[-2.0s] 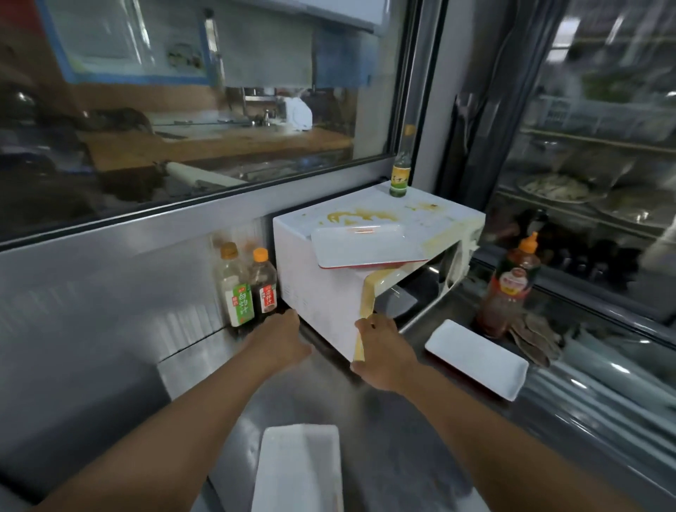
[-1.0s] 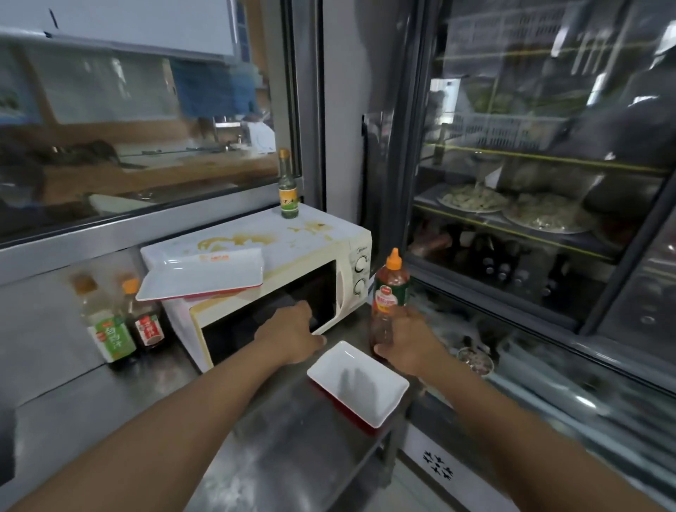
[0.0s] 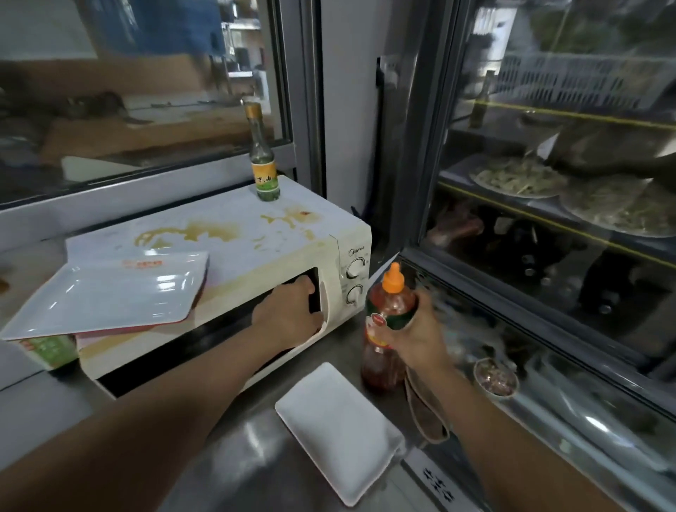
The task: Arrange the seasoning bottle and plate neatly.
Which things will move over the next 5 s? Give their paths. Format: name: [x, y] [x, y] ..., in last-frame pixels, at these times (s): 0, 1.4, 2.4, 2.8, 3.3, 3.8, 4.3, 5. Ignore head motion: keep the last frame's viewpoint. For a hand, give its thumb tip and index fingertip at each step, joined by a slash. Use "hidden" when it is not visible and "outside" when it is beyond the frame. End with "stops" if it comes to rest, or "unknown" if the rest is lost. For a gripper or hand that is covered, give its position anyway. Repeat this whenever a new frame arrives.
large red sauce bottle with orange nozzle: [388, 329] [399, 188] [371, 175] [378, 174] [403, 175] [406, 244] [251, 380] outside
small glass bottle with yellow-green label: [263, 160] [263, 154] [264, 169] [266, 168] [291, 169] [269, 254] outside outside
left hand: [321, 311]/[310, 286] [281, 169]/[260, 156] [264, 132]/[252, 134] [266, 132]/[254, 137] [294, 126]/[280, 130] [266, 195]/[245, 205] outside unknown
right hand: [365, 331]/[399, 296] [371, 159]/[407, 138] [347, 155]/[378, 134] [351, 154]/[384, 133] [376, 147]/[419, 125] [374, 217]/[422, 175] [160, 390]/[244, 285] outside

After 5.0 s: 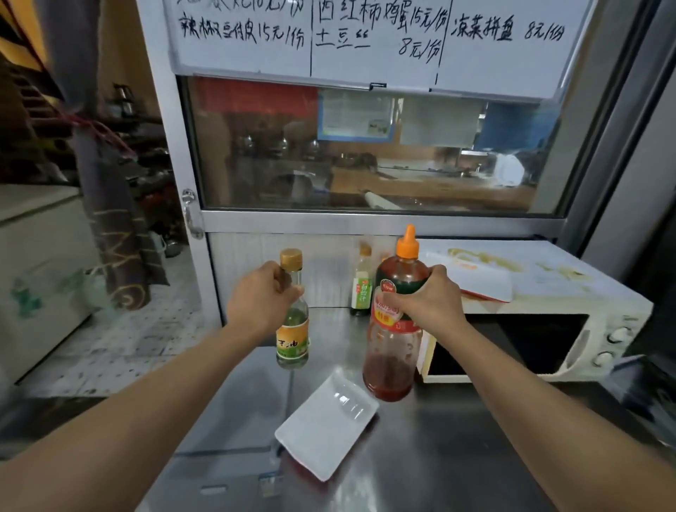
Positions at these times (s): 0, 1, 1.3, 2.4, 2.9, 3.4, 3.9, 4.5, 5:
large red sauce bottle with orange nozzle: [397, 319] [367, 282] [363, 279] [358, 278] [329, 271] [318, 268] [326, 276] stops
small glass bottle with yellow-green label: [292, 317] [323, 285] [333, 285] [343, 286] stops
left hand: [298, 281]/[285, 283] [326, 274]/[321, 275] [336, 277]/[330, 276] [340, 287]/[338, 278] [294, 291]/[297, 282] [281, 297]/[284, 286] [283, 298]/[285, 287] [287, 307]/[289, 295] [288, 308]/[290, 296]
right hand: [376, 293]/[416, 272] [355, 278]/[382, 265] [355, 279]/[382, 267] [351, 282]/[378, 270] [322, 268]/[347, 261] [311, 265]/[335, 260] [317, 305]/[332, 300] [314, 304]/[340, 296] [315, 301]/[335, 291]

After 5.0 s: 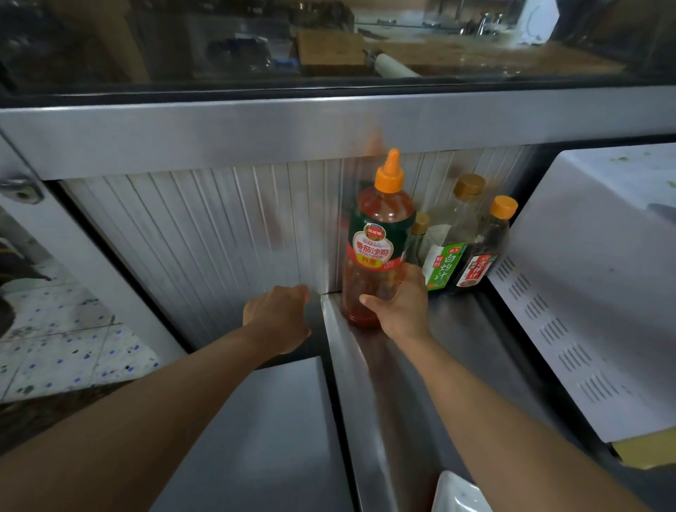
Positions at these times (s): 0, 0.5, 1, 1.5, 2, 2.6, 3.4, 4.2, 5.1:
white rectangular plate with red underside: outside outside outside outside outside outside outside [604, 437] outside
left hand: [308, 322]/[306, 292] [313, 327]/[309, 295] [331, 351]/[330, 314] [404, 491]/[377, 418] outside outside outside outside outside
right hand: [358, 295]/[391, 268] [365, 294]/[399, 275] [405, 372]/[417, 302] [497, 461]/[487, 350] outside outside outside outside outside/[493, 507]

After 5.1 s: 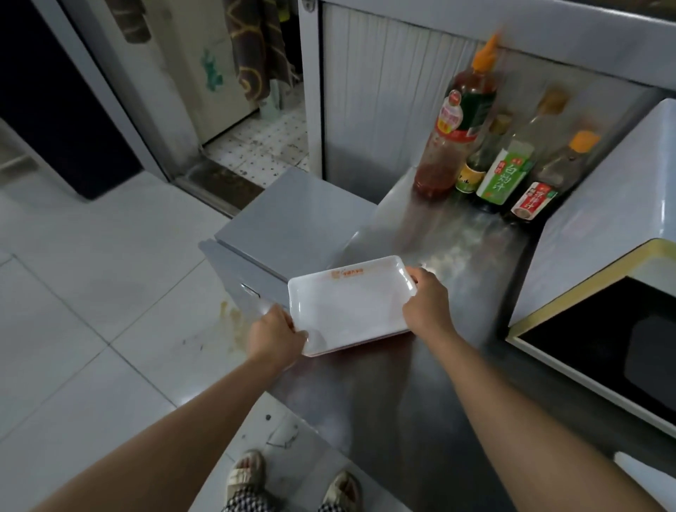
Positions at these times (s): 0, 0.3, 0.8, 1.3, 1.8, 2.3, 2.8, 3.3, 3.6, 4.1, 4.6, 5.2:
white rectangular plate with red underside: [650, 477] [650, 477] [650, 477] [650, 477] [650, 477] [650, 477] outside outside outside outside [499, 483] [380, 355]
left hand: [301, 333]/[290, 331] [303, 337]/[292, 329] [304, 333]/[294, 329] [327, 349]/[314, 320] [472, 478]/[467, 426] outside/[608, 476] [598, 505]/[589, 464] [547, 482]/[554, 472] [528, 495]/[513, 469] [482, 499]/[481, 498] [411, 453]/[422, 452] [298, 326]/[294, 324]
right hand: [415, 302]/[401, 275] [412, 302]/[403, 273] [413, 308]/[406, 275] [426, 356]/[450, 316] outside outside outside outside outside outside/[670, 510] [618, 494]/[604, 461] [474, 356]/[465, 342]

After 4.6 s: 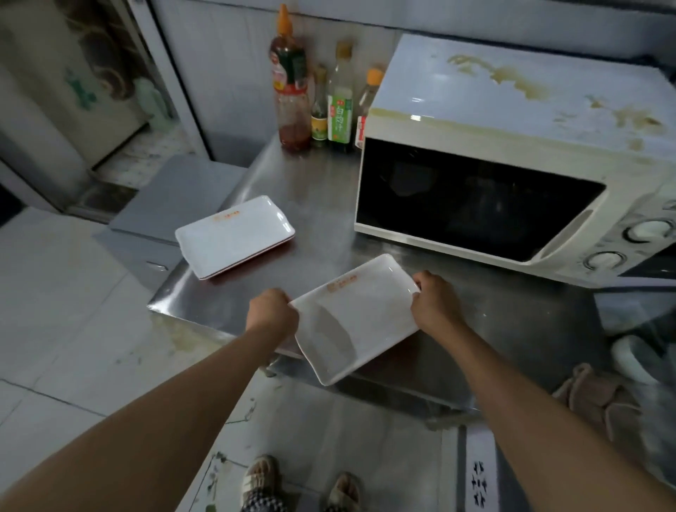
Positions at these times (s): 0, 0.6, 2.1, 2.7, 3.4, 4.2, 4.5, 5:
white rectangular plate with red underside: [235, 235] [235, 235] hidden [245, 210] [286, 171] [286, 164] stops
white rectangular plate with red underside: [237, 240] hidden hidden [246, 213] [286, 174] [286, 167] stops
white rectangular plate with red underside: [356, 318] [248, 256] [239, 240] [243, 205] [284, 165] [283, 158] stops
left hand: [283, 310]/[293, 309] [174, 246]/[173, 249] [197, 253]/[184, 255] [193, 207]/[190, 213] [242, 155]/[245, 157] [249, 157]/[243, 147] [252, 159]/[254, 139] [283, 200]/[295, 181]
right hand: [420, 290]/[415, 278] [312, 231]/[308, 226] [279, 219]/[284, 212] [288, 193]/[292, 197] [322, 167]/[327, 170] [307, 170]/[323, 165] [290, 178]/[307, 161] [314, 231]/[333, 213]

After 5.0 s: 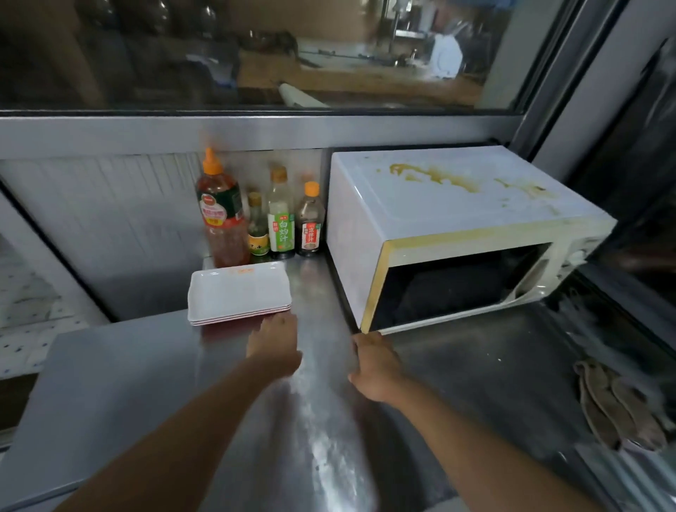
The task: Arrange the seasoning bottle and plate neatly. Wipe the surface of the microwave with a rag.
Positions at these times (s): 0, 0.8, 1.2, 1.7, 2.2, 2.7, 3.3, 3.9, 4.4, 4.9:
brown cloth rag: [619, 406] [619, 406] [621, 408] [593, 407] [631, 376] [662, 318] [618, 280] [626, 247] [642, 225] [601, 188]
left hand: [298, 348]/[294, 319] [538, 434]/[518, 398] [563, 420]/[545, 387] [533, 399]/[519, 367] [547, 368]/[558, 361] [643, 304]/[661, 313] [612, 213]/[634, 233] [556, 192]/[569, 183] [608, 156]/[606, 179] [601, 169]/[622, 144]
right hand: [350, 367]/[354, 336] [613, 437]/[616, 394] [635, 418]/[642, 381] [615, 396]/[601, 386] [650, 345]/[658, 345] outside [675, 243]/[664, 204] outside outside [650, 146]/[629, 131]

